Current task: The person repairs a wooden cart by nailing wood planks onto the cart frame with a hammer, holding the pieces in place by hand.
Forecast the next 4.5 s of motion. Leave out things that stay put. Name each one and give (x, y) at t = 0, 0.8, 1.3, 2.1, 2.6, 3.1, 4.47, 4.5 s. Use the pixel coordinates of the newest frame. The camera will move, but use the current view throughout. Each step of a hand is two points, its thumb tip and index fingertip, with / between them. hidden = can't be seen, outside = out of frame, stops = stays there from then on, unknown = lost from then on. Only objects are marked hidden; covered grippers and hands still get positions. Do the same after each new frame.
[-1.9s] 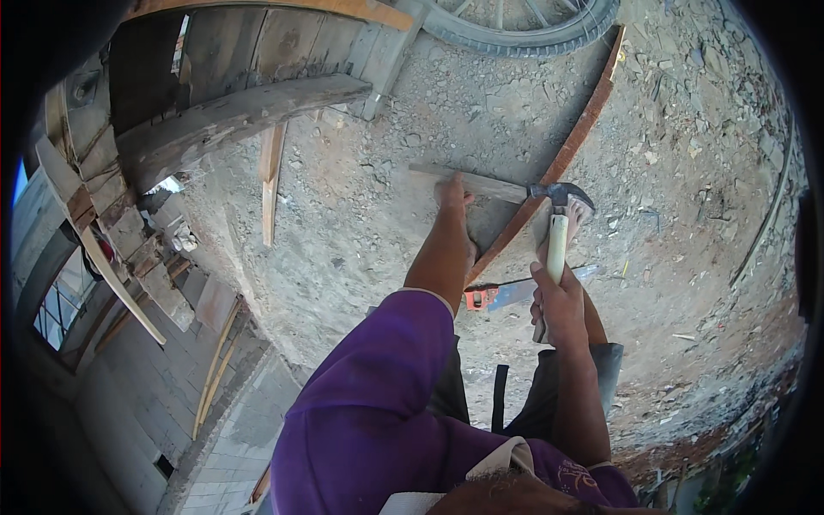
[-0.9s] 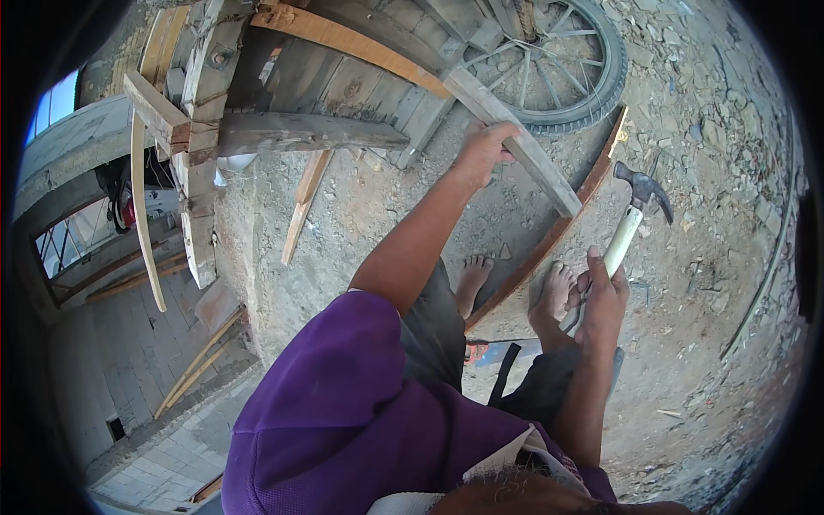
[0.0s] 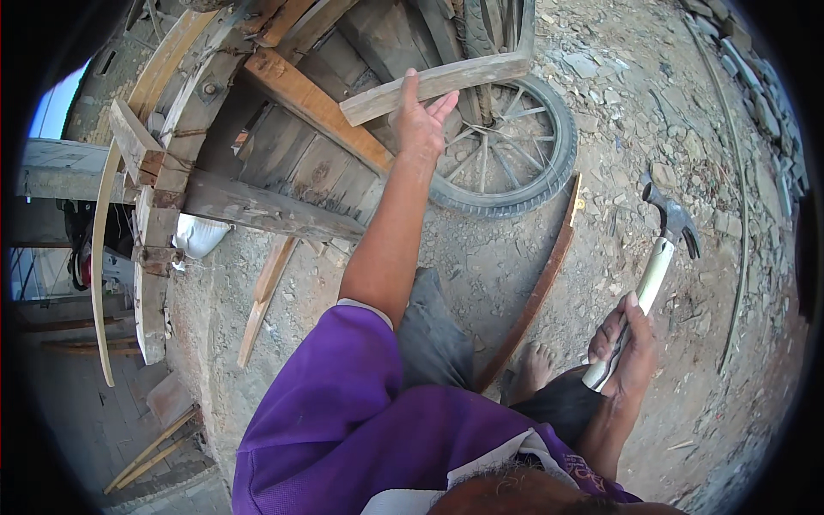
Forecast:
claw hammer with white handle: (654, 274) (641, 268) (630, 260) (632, 275) (618, 265) (631, 266) (593, 264) (593, 263)
short grey wood plank: (435, 81) (424, 87) (378, 84) (403, 100) (409, 102) (419, 109) (396, 89) (394, 88)
left hand: (414, 72)/(424, 78) (427, 75)/(424, 83) (385, 76)/(374, 78) (399, 81)/(402, 91) (414, 85)/(410, 92) (417, 99)/(426, 106) (395, 78)/(399, 80) (394, 78)/(398, 80)
right hand: (637, 297)/(624, 310) (628, 286)/(614, 296) (615, 277)/(605, 293) (621, 289)/(610, 305) (607, 285)/(601, 300) (616, 278)/(616, 294) (569, 286)/(574, 296) (570, 286)/(575, 296)

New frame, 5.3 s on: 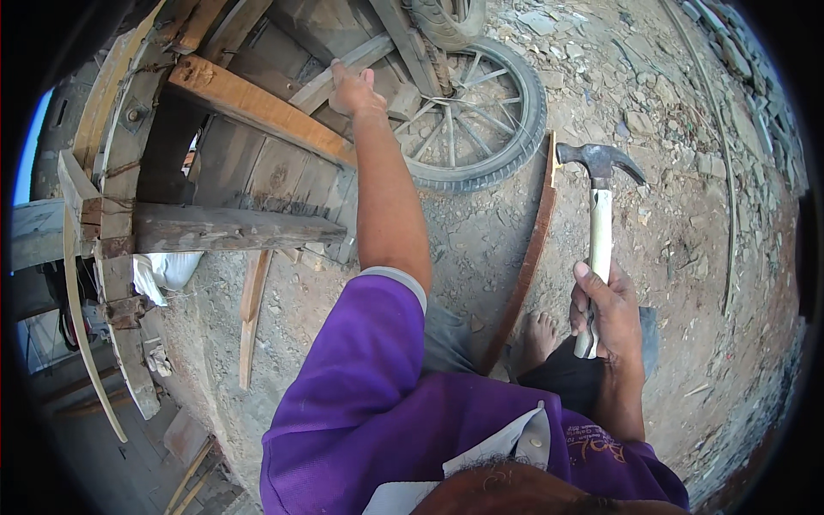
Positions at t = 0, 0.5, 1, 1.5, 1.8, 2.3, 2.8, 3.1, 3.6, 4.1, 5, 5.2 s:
claw hammer with white handle: (601, 234) (603, 227) (595, 216) (410, 71) (352, 89) (350, 76) (412, 94) (447, 223) (456, 246) stops
short grey wood plank: (339, 72) (339, 68) (336, 74) (336, 74) (336, 74) (336, 74) (336, 74) (336, 74) (336, 74) (313, 52) (309, 68) (288, 83)
left hand: (333, 65)/(340, 67) (335, 59)/(342, 72) (329, 80)/(325, 88) (123, 93)/(83, 120) (162, 108)/(109, 104) (178, 105)/(125, 82) (172, 108)/(127, 88) (162, 108)/(123, 88) (157, 113)/(120, 82) (164, 112)/(127, 82) unknown
right hand: (577, 266)/(582, 275) (577, 252)/(580, 262) (568, 245)/(574, 251) (406, 95)/(425, 112) (354, 106)/(375, 115) (348, 101)/(372, 101) (393, 122)/(414, 126) (449, 245)/(455, 246) (389, 84)/(391, 107) (344, 40)/(352, 51) (357, 31)/(361, 44) (346, 34)/(346, 46)

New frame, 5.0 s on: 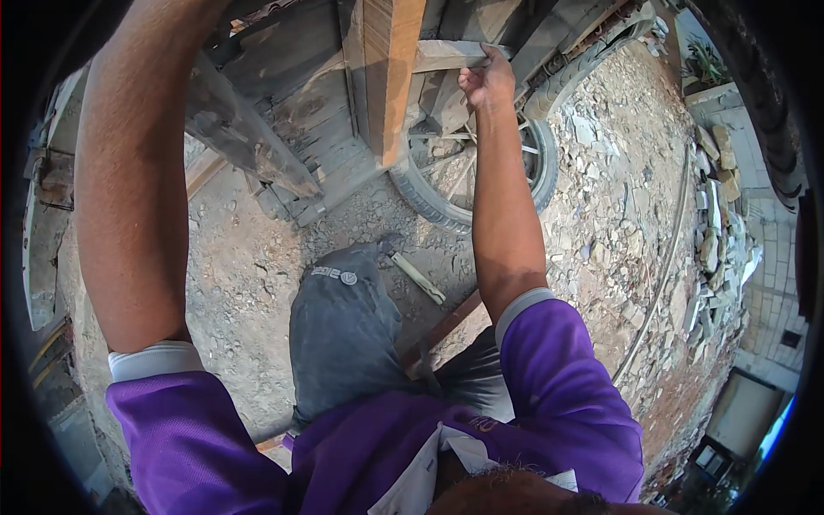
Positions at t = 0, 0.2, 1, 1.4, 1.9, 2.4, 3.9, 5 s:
short grey wood plank: (457, 54) (434, 50) (499, 68) (472, 58) (516, 74) (538, 91) (478, 83) (425, 88)
right hand: (474, 41)/(464, 52) (467, 37)/(454, 43) (452, 32)/(431, 53) (437, 30)/(441, 58) (449, 29)/(430, 45) (459, 36)/(441, 48) (459, 61)/(455, 70) (483, 50)/(462, 45)

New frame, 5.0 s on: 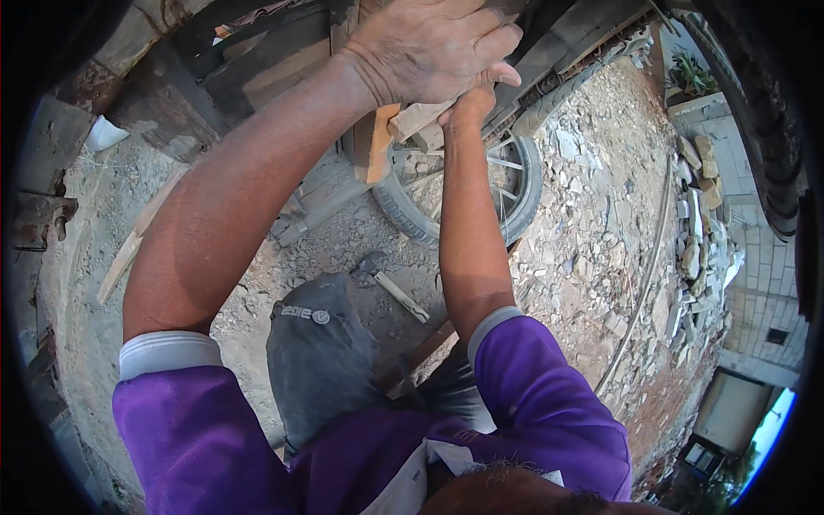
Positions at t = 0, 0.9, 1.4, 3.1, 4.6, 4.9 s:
short grey wood plank: (431, 111) (433, 85) (432, 104) (425, 91) (447, 80) (443, 72)
left hand: (487, 70)/(508, 32) (492, 55)/(487, 24) (488, 54)/(481, 25) unknown
right hand: (487, 70)/(465, 63) (476, 63)/(470, 69) (463, 86)/(459, 90) (464, 79)/(453, 86) (466, 67)/(447, 76) (469, 63)/(446, 63)

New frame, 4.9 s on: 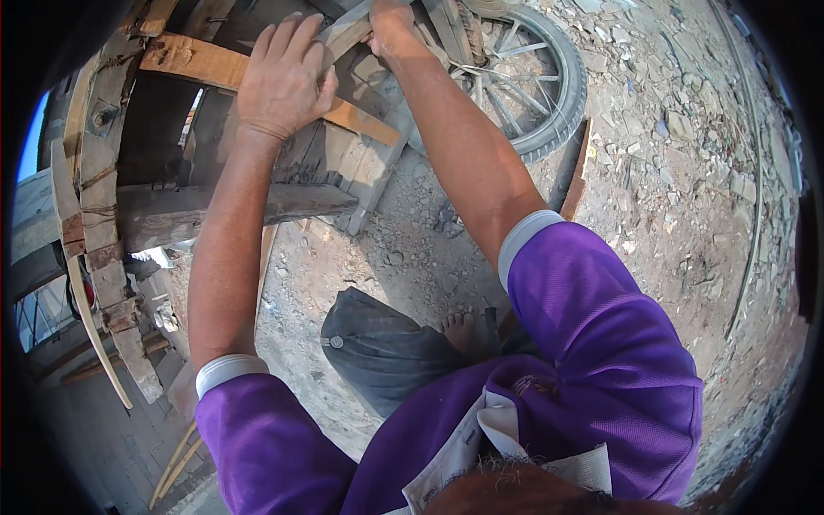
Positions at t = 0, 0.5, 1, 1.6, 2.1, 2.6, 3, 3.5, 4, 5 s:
claw hammer with white handle: (448, 220) (448, 220) (448, 220) (448, 220) (448, 220) (466, 231) (518, 185) (417, 78) (410, 14) (360, 35)
short grey wood plank: (352, 28) (347, 27) (348, 21) (335, 28) (339, 27) (343, 26) (348, 21) (356, 19) (358, 21) (352, 27)
left hand: (329, 65)/(324, 38) (311, 54)/(308, 46) (319, 32)/(319, 31) (383, 28)/(386, 48) (359, 11)/(379, 7) (367, 9)/(385, 16) (379, 4)/(394, 11) (402, 6)/(413, 5) (408, 4)/(415, 9) (405, 6)/(416, 11)
right hand: outside/(370, 13) (378, 1)/(373, 19) outside/(371, 18) outside/(373, 4) (422, 64)/(431, 76) (485, 241)/(488, 235) (536, 210)/(545, 196) (471, 94)/(490, 83) (394, 45)/(410, 15) (390, 65)/(391, 44)

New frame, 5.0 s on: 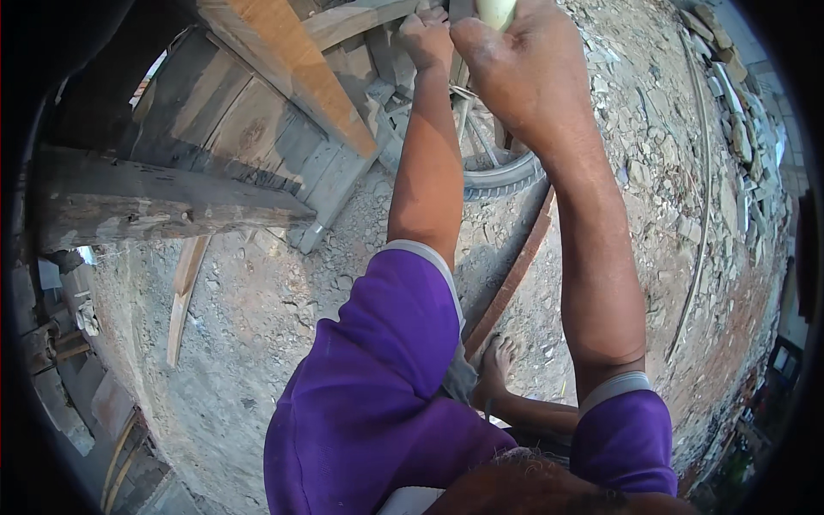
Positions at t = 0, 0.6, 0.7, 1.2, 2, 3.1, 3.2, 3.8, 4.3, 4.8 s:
claw hammer with white handle: (496, 12) (400, 42) (446, 21) (461, 19) (483, 16) (493, 30) (418, 55) (421, 58) (423, 60) hidden
short grey wood plank: (364, 14) (382, 6) (365, 17) (381, 12) (387, 8) (382, 15) (383, 20) (382, 14) (384, 15) (358, 25)
left hand: (430, 8)/(436, 17) (430, 11)/(440, 21) (427, 10)/(436, 21) (446, 4)/(451, 20) (447, 2)/(453, 18) (441, 3)/(448, 18) (431, 8)/(441, 21) (443, 6)/(447, 18) (446, 10)/(450, 22) (438, 4)/(441, 15)
right hand: (450, 60)/(451, 39) (421, 59)/(437, 34) (434, 45)/(444, 30) (454, 43)/(476, 29) (441, 51)/(453, 47) (458, 38)/(466, 28) (442, 75)/(446, 67) (457, 37)/(469, 31) (456, 70)/(462, 48) (442, 60)/(447, 39)

